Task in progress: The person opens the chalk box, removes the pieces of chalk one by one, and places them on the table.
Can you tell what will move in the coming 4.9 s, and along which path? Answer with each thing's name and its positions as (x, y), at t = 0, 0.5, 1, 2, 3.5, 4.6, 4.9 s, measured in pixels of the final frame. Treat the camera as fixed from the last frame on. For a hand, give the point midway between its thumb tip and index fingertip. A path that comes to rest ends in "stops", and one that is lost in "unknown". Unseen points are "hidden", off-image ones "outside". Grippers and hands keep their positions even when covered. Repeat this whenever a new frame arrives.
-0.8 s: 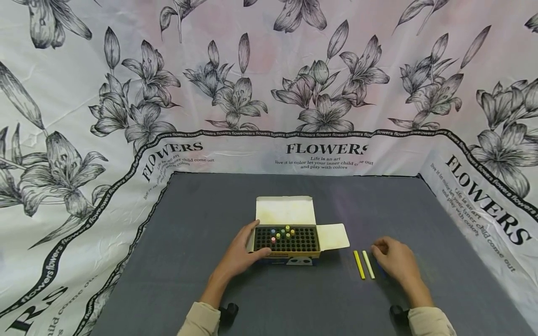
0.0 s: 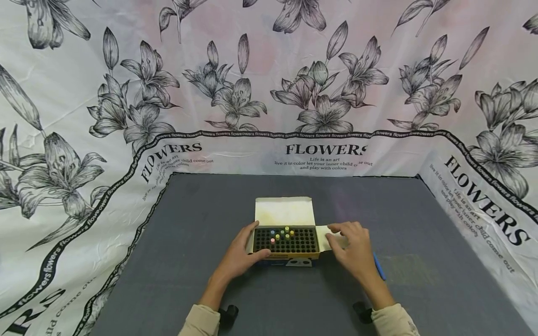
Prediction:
orange chalk stick: (292, 233) (292, 233) (292, 233) (293, 232) (331, 224) (392, 265) (391, 267)
right hand: (331, 230) (306, 232) (295, 232) (294, 230) (339, 214) (388, 247) (384, 249)

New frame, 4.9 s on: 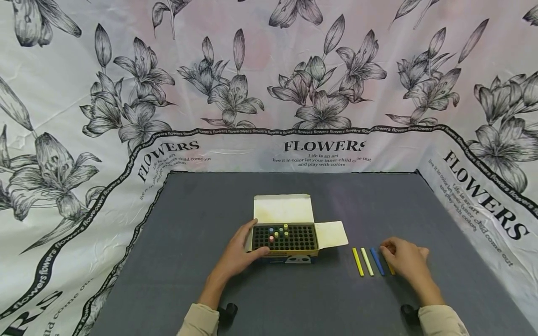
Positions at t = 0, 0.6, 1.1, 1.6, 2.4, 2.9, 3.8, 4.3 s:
right hand: (383, 245) (384, 246) (371, 224) (329, 219) (291, 234) (289, 232) (288, 228) (296, 220)

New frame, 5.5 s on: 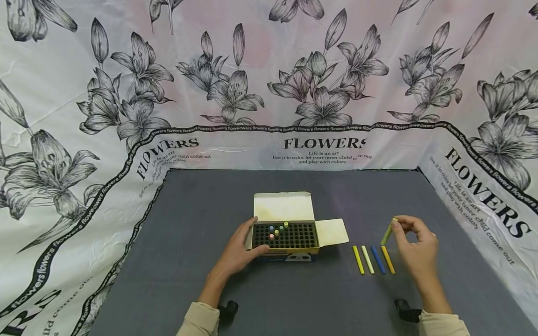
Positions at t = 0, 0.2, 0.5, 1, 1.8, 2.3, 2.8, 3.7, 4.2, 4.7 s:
yellow-green chalk stick: (388, 232) (399, 240) (401, 257) stops
right hand: (395, 221) (403, 227) (400, 239) (397, 245) (398, 240) (366, 216) (316, 224) (285, 226) stops

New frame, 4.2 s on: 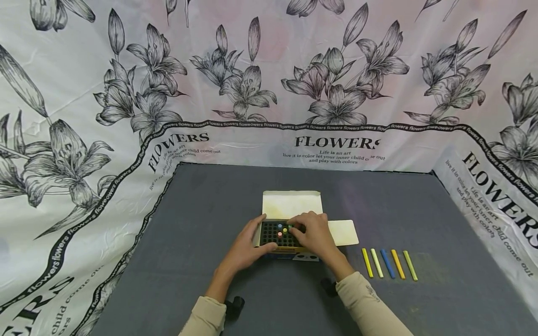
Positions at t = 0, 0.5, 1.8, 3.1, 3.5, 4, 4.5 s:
green chalk stick: (289, 226) (291, 224) (333, 223) (427, 260) (429, 268) (424, 268) (424, 268)
right hand: (292, 226) (292, 224) (340, 212) (431, 244) (429, 249) (419, 250) (418, 249)

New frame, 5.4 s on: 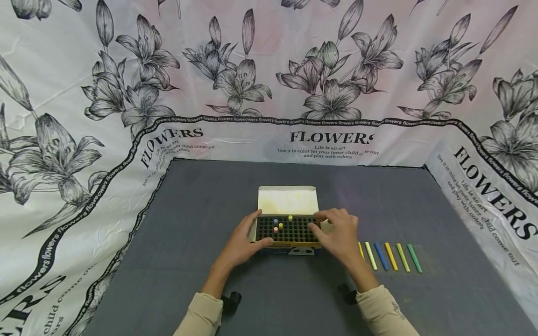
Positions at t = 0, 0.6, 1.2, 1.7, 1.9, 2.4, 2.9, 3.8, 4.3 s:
pale yellow chalk stick: (290, 218) (290, 218) (290, 216) (290, 215) (289, 215) (292, 211) (312, 212) (392, 227) (428, 238)
right hand: (315, 220) (294, 220) (294, 216) (293, 215) (293, 216) (295, 211) (319, 207) (397, 221) (432, 229)

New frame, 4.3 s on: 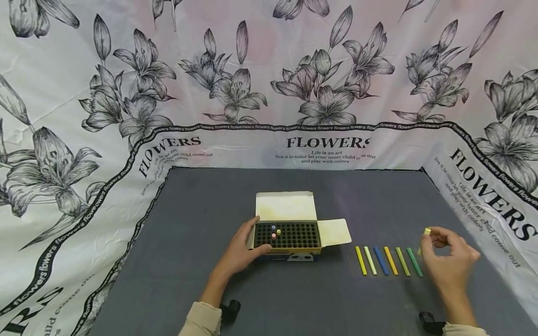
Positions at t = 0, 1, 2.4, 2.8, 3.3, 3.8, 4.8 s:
pale yellow chalk stick: (424, 241) (446, 262) (429, 265) stops
right hand: (429, 231) (446, 248) (422, 245) (414, 233) (382, 222) (344, 220) (284, 232)

